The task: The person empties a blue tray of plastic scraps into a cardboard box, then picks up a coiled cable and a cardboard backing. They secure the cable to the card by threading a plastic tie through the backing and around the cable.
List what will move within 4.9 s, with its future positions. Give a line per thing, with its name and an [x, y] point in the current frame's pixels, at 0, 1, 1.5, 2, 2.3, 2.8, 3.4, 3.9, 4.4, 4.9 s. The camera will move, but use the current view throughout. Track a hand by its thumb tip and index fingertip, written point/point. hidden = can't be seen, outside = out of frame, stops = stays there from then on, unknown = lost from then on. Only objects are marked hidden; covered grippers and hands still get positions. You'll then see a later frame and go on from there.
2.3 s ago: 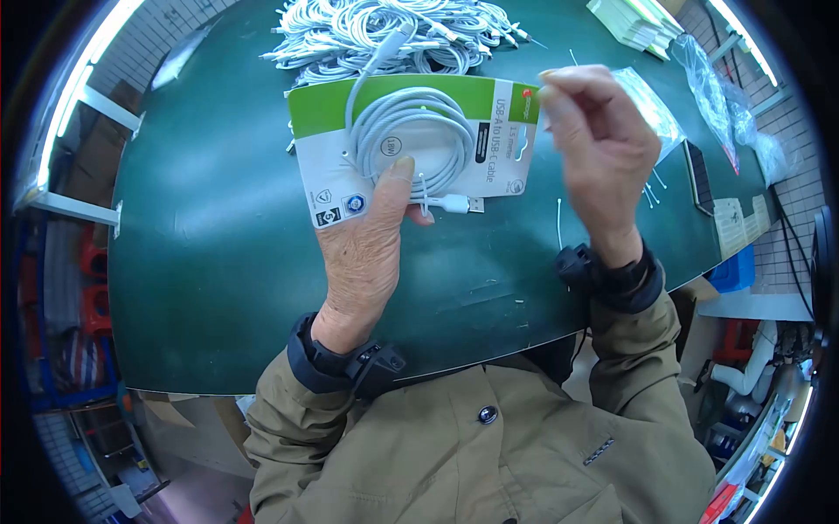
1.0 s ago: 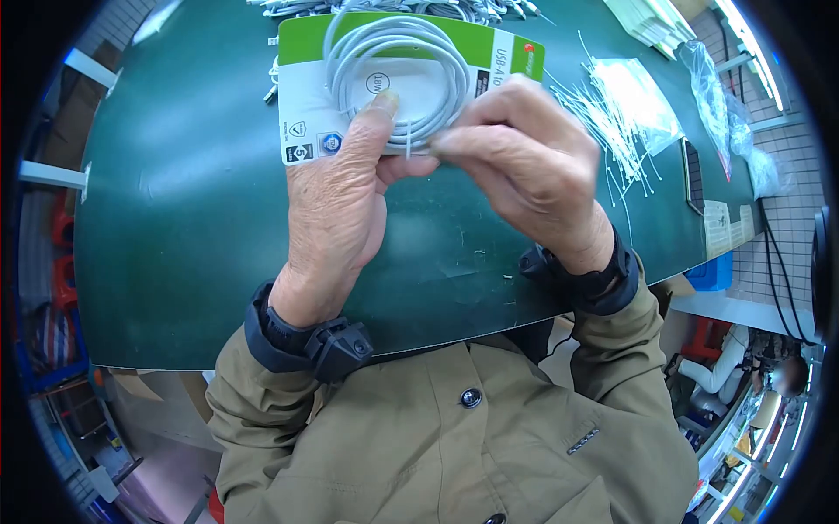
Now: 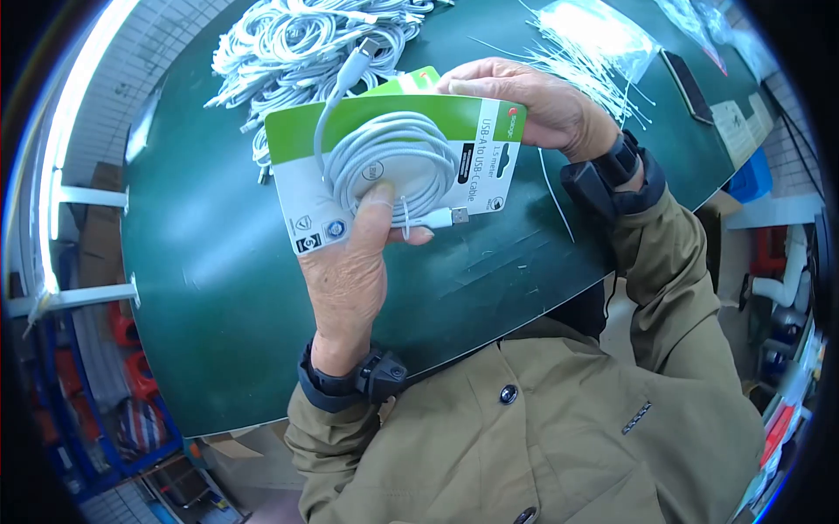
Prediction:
green and white cardboard backing card: [393, 168] [443, 190] [425, 181] [471, 212] [406, 185] [445, 183] [437, 189] [437, 190] stops
coiled white USB cable: [391, 165] [446, 207] [442, 199] [500, 242] [421, 212] [449, 199] [440, 200] [443, 214] [443, 213] [418, 205]
white plastic zip tie: [405, 216] [442, 246] [443, 239] hidden hidden hidden hidden hidden hidden hidden
left hand: [380, 182]/[353, 139] [437, 224]/[432, 191] [430, 215]/[423, 177] [468, 262]/[463, 216] [414, 232]/[403, 197] [438, 218]/[414, 176] [435, 226]/[414, 189] [424, 227]/[421, 197] [422, 229]/[407, 187] [418, 229]/[410, 194]
right hand: [454, 86]/[422, 104] [464, 219]/[414, 183] [483, 214]/[429, 157] [436, 203]/[399, 161] [441, 183]/[410, 171] [446, 187]/[409, 181] [447, 162]/[411, 165] [431, 200]/[411, 186] [425, 190]/[424, 186] [419, 200]/[424, 177]

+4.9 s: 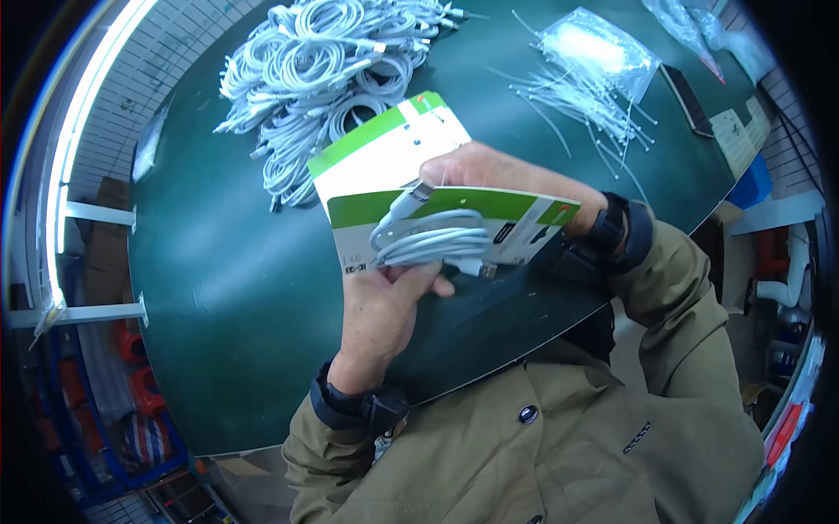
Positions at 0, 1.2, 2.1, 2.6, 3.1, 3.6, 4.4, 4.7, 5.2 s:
green and white cardboard backing card: [446, 228] [438, 204] [382, 193] [384, 195] [396, 217] [415, 228] [410, 202] stops
coiled white USB cable: [433, 240] [425, 211] [360, 191] [358, 196] [381, 230] [410, 245] [408, 217] [413, 219] [416, 217]
left hand: [433, 263]/[424, 229] [412, 236]/[423, 218] [372, 224]/[369, 199] [385, 223]/[375, 203] [338, 273]/[260, 226] [392, 246]/[384, 190] [388, 232]/[380, 214] [389, 231]/[387, 220] [381, 232]/[381, 224]
right hand: [433, 235]/[437, 211] [444, 209]/[430, 189] [426, 175]/[418, 152] [422, 185]/[419, 155] [441, 172]/[425, 155] [429, 218]/[412, 187] [432, 203]/[439, 188] [435, 208]/[443, 192] [440, 189]/[437, 165]

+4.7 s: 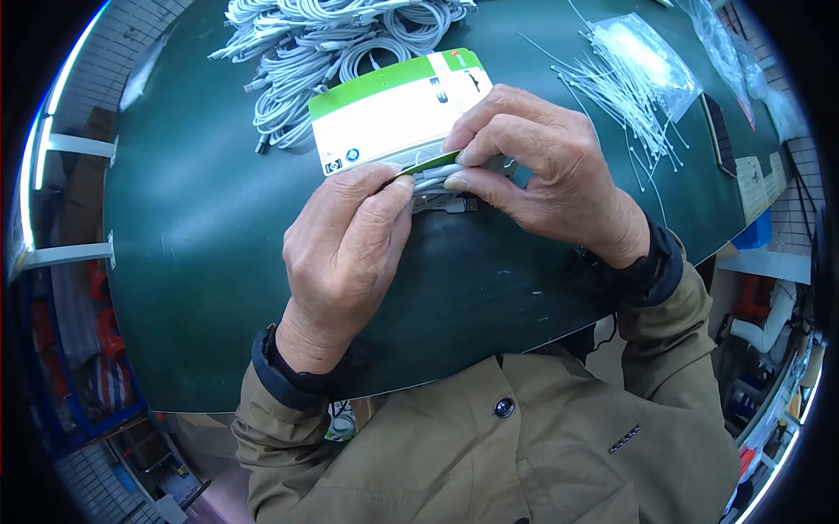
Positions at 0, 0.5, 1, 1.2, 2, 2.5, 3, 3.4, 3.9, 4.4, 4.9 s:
green and white cardboard backing card: [433, 168] [436, 169] [452, 165] [454, 177] [464, 199] [485, 198] [502, 201] [508, 215] [503, 212] [498, 210] [505, 211]
coiled white USB cable: [433, 187] [437, 186] [424, 190] [423, 201] [449, 218] [475, 216] [489, 217] [495, 228] [488, 225] stops
white plastic zip tie: [417, 159] hidden hidden hidden [434, 182] [458, 173] [474, 172] [482, 194] [476, 191] stops
white plastic zip tie: [593, 233] [593, 233] [593, 233] [589, 226] [619, 113] [477, 60] [502, 100] [492, 120] [482, 133] [471, 140] [479, 154]
left hand: [398, 196]/[401, 183] [388, 196]/[393, 187] [379, 198]/[383, 191] [383, 203]/[384, 196] [403, 227]/[407, 224] [430, 219]/[442, 212] [444, 216]/[455, 212] [449, 224]/[460, 226] [442, 222]/[450, 224] stops
right hand: [461, 179]/[478, 163] [474, 158]/[478, 129] [583, 150]/[600, 145] [569, 221]/[589, 203] [570, 110]/[560, 108] [471, 71]/[464, 95] [478, 96]/[468, 102] [466, 113]/[465, 123] [460, 129]/[459, 140] [457, 140]/[452, 148] [455, 136]/[463, 149]

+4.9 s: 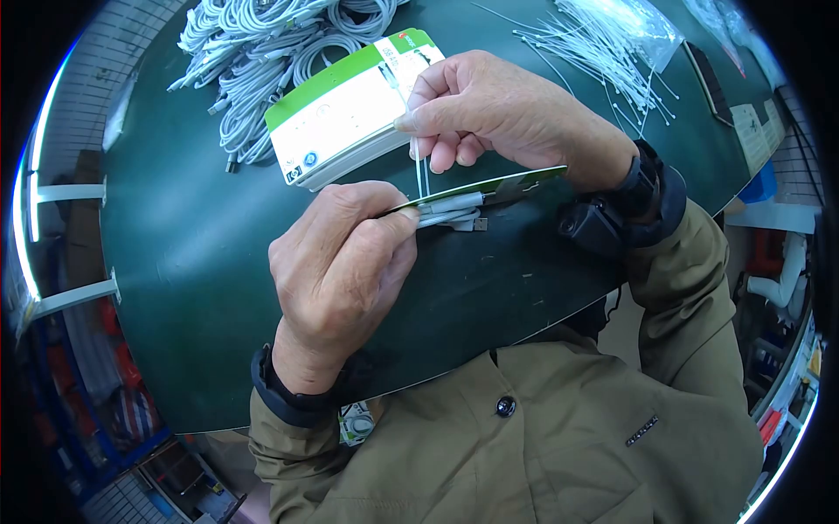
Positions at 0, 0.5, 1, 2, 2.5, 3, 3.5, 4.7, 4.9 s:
green and white cardboard backing card: [465, 193] [462, 193] [460, 190] [461, 189] [459, 192] [456, 198] [446, 206] [414, 239] [420, 239]
coiled white USB cable: [446, 212] [445, 212] [448, 212] [448, 212] [448, 215] [447, 217] [421, 228] [400, 232] [407, 234]
white plastic zip tie: [413, 135] [412, 141] [412, 140] [418, 199] [426, 223] [447, 226] [400, 211] [370, 171] [374, 167]
left hand: [401, 218]/[400, 219] [399, 216]/[398, 221] [400, 215]/[401, 217] [400, 219]/[402, 218] [396, 217]/[402, 222] [404, 218]/[394, 232] [381, 225]/[373, 219] [375, 217]/[374, 205] [379, 222]/[380, 206]
right hand: [401, 120]/[415, 133] [399, 135]/[415, 148] [399, 134]/[414, 145] [406, 171]/[414, 169] [414, 176]/[416, 180] [407, 162]/[384, 161] [412, 133]/[387, 123] [393, 200]/[381, 178] [386, 187]/[387, 175]

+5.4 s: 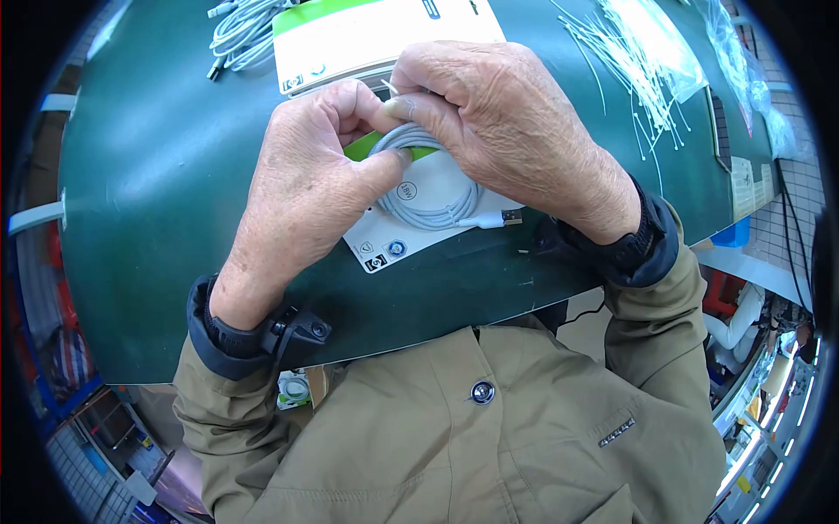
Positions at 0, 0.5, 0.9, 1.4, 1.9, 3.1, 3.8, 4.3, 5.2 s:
green and white cardboard backing card: [439, 190] [449, 194] [444, 195] [445, 201] [446, 198] [447, 203] [444, 198] [435, 189] [413, 177]
coiled white USB cable: [425, 177] [435, 184] [435, 185] [437, 187] [438, 186] [441, 187] [434, 186] [429, 175] [400, 172]
white plastic zip tie: [393, 92] [413, 112] [411, 107] [396, 90] [395, 90] [403, 93] [410, 102] [386, 67] [405, 129]
left hand: [396, 157]/[396, 140] [404, 169]/[409, 153] [404, 173]/[410, 153] [405, 169]/[409, 152] [410, 168]/[412, 152] [411, 172]/[418, 149] [408, 169]/[414, 148] [392, 154]/[407, 93] [402, 146]/[396, 116]
right hand: [402, 104]/[414, 94] [417, 90]/[418, 89] [411, 82]/[418, 81] [410, 104]/[412, 96] [406, 102]/[419, 93] [406, 79]/[424, 80] [399, 73]/[412, 59] [390, 99]/[365, 66] [438, 181]/[392, 155]

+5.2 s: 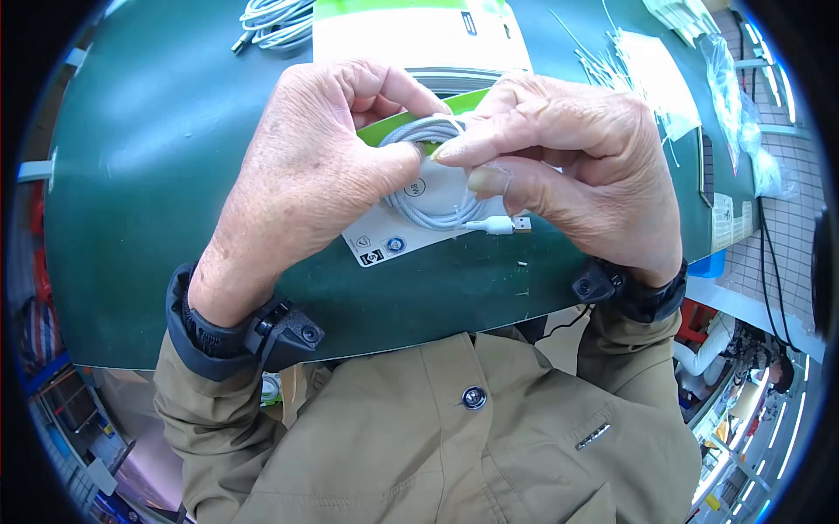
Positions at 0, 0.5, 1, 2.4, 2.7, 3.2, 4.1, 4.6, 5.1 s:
green and white cardboard backing card: [446, 181] [453, 164] [438, 167] [450, 153] [495, 145] [496, 157] [494, 186] [499, 189] [505, 179]
coiled white USB cable: [434, 174] [436, 168] [422, 170] [417, 160] [440, 168] [447, 174] [461, 195] [460, 195] [487, 187]
white plastic zip tie: [460, 134] [467, 133] [447, 137] [402, 122] [390, 128] [409, 138] [451, 127] [444, 140] [453, 126]
left hand: [442, 150]/[436, 121] [410, 147]/[435, 119] [391, 150]/[423, 121] [384, 138]/[407, 108] [400, 134]/[426, 93] [406, 148]/[432, 108] [435, 217]/[478, 167] [454, 220]/[468, 172] [450, 187]/[486, 149]
right hand: [479, 186]/[447, 155] [477, 168]/[512, 166] [455, 164]/[501, 172] [568, 39]/[583, 17] [497, 109]/[485, 67] [493, 203]/[467, 117] [485, 120]/[485, 118] [478, 129]/[485, 131] [481, 121]/[489, 121]

